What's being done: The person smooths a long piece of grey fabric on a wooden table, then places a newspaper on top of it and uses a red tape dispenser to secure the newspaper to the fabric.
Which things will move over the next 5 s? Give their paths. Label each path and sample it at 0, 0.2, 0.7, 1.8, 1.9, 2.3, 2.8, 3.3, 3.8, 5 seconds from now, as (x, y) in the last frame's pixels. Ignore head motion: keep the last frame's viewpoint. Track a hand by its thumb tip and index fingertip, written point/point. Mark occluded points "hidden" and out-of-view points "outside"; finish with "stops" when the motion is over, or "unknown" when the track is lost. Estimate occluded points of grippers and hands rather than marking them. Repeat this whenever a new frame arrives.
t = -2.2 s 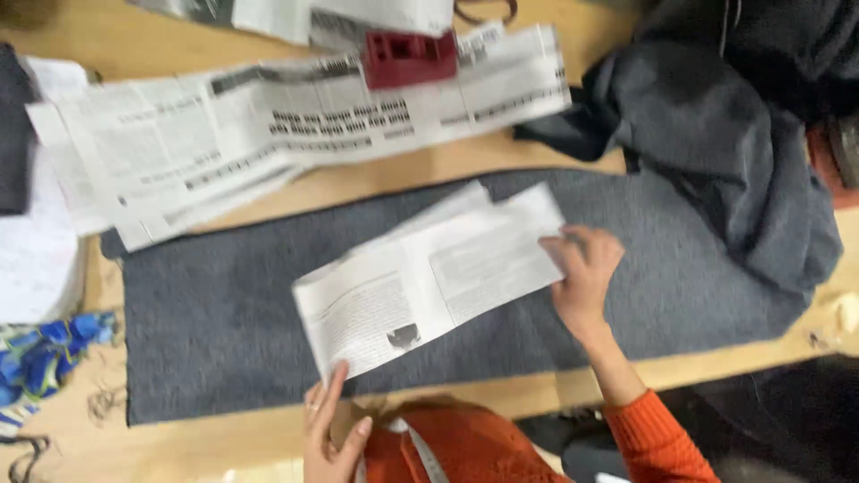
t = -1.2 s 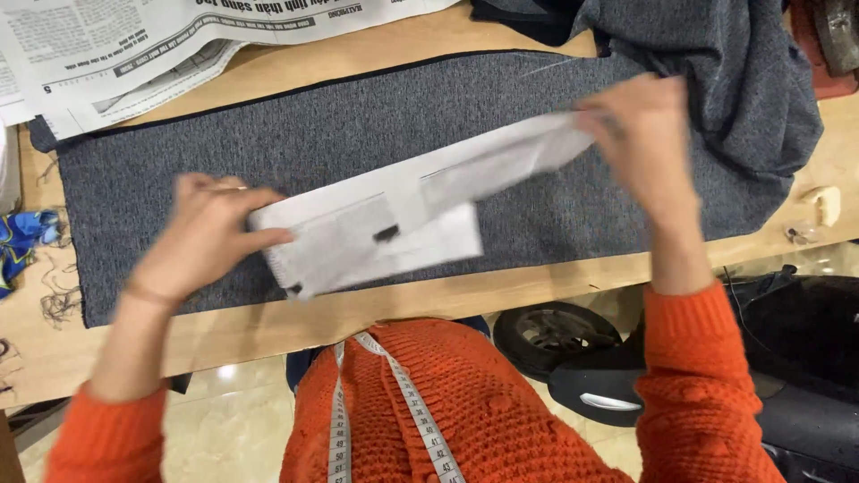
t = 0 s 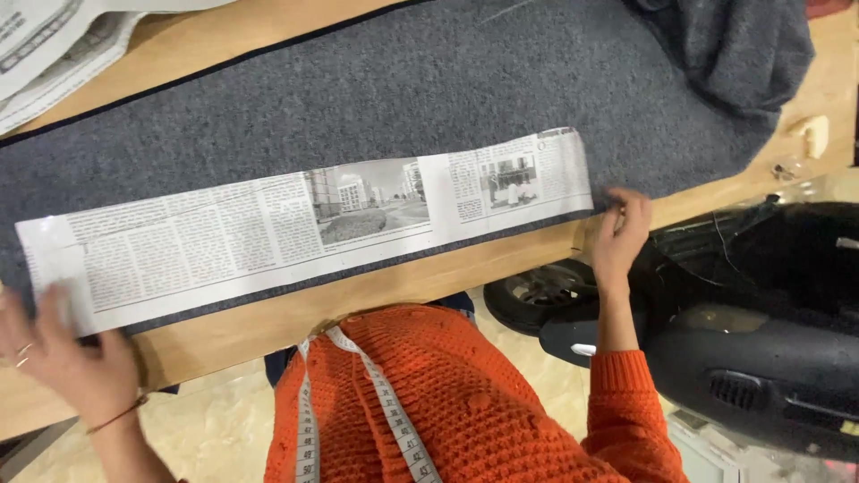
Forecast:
left hand: (92, 311)/(71, 284) (44, 343)/(29, 319) outside/(21, 324) (233, 254)/(167, 223) (238, 252)/(168, 224) (223, 247)/(145, 224) (207, 238)/(128, 215) (198, 243)/(105, 230) (201, 254)/(114, 231) (218, 237)/(127, 223)
right hand: (617, 212)/(605, 196) (624, 173)/(618, 162) (574, 142)/(575, 147) (571, 139)/(582, 150) (574, 139)/(585, 149) (577, 135)/(589, 147) (578, 143)/(588, 150) (580, 134)/(593, 148) (590, 144)/(595, 148) (579, 164)/(592, 146)

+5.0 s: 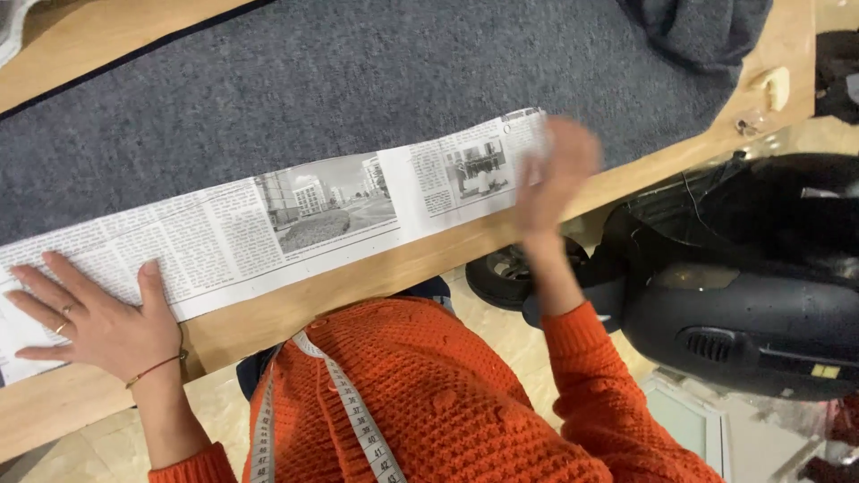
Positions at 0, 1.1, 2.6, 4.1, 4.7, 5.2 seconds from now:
tapered newspaper pattern strip with photos: (262, 235) (268, 229) (372, 195) stops
left hand: (154, 260)/(46, 255) (151, 255)/(46, 254) (89, 300)/outside outside outside (316, 268)/(259, 223)
right hand: (538, 150)/(551, 129) (546, 160)/(566, 144) (348, 222)/(345, 195) (354, 220)/(352, 194) (358, 218)/(354, 191) (359, 211)/(356, 186)

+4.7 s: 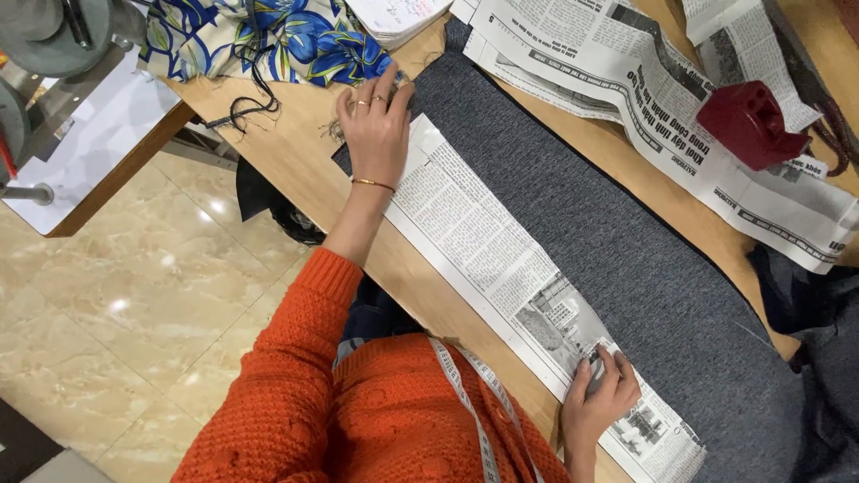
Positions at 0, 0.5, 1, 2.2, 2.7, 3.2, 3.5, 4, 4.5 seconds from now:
red tape dispenser: (752, 125) (752, 125) hidden hidden hidden (830, 364) (666, 440) (672, 455) outside
left hand: (414, 95)/(412, 92) (529, 347)/(559, 298) (580, 397)/(616, 357) (584, 423)/(630, 380) (584, 423)/(627, 382) (590, 432)/(626, 386) (592, 415)/(629, 371) (570, 395)/(598, 335) (553, 378)/(580, 315)
right hand: (586, 361)/(603, 348) (594, 361)/(608, 348) outside outside unknown

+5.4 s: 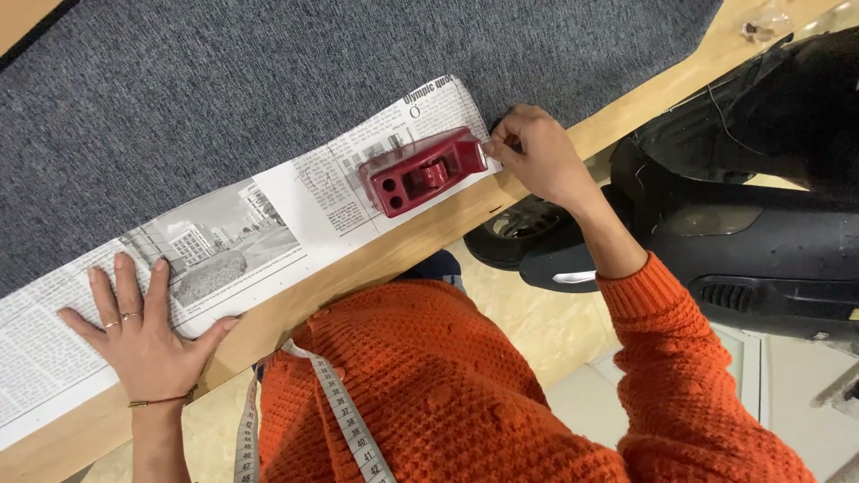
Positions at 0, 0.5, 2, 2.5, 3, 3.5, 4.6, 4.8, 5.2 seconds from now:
red tape dispenser: (424, 173) (424, 173) (424, 173) (424, 173) (424, 173) (412, 176) (430, 154) stops
left hand: (240, 317)/(161, 255) (241, 316)/(162, 256) (353, 237)/(334, 184) (355, 238)/(334, 185) (352, 240)/(333, 186) (349, 244)/(332, 190) (350, 240)/(341, 190) (355, 243)/(345, 192) (361, 244)/(348, 189)
right hand: (485, 146)/(499, 154) (485, 145)/(498, 154) (470, 121)/(484, 130) (467, 118)/(477, 121) (460, 71)/(482, 69) (429, 194)/(429, 136) (479, 162)/(457, 80) (495, 142)/(503, 101) (470, 164)/(487, 110)

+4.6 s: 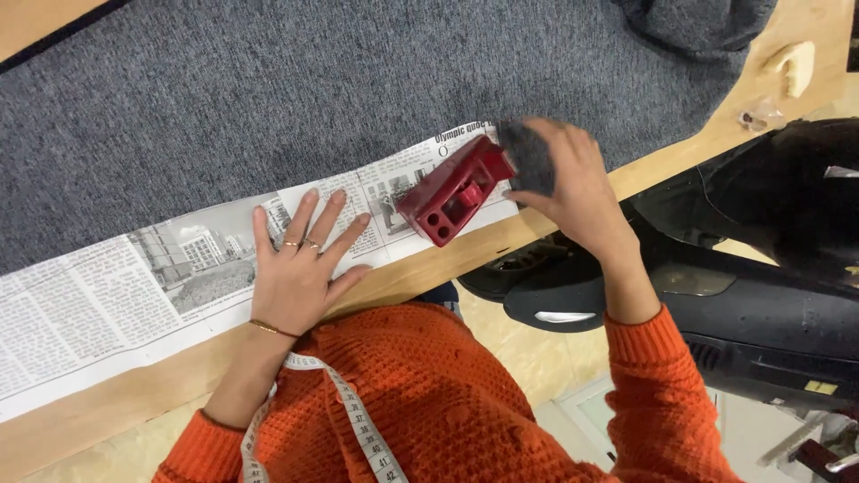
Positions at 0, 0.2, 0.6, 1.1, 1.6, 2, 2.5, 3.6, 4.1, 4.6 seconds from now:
left hand: (372, 264)/(371, 214) (376, 267)/(374, 217) (379, 268)/(377, 214) (372, 268)/(366, 214) (464, 253)/(442, 170) (464, 226)/(452, 169) (456, 217)/(452, 165) (343, 237)/(296, 189) (107, 319)/(13, 307) outside
right hand: (505, 205)/(501, 129) (522, 189)/(535, 153) (496, 205)/(518, 158) (495, 195)/(509, 163) (487, 198)/(517, 169) (484, 198)/(514, 166) (478, 199)/(507, 168) (507, 191)/(531, 169) (192, 347)/(147, 332) (131, 361)/(84, 339)

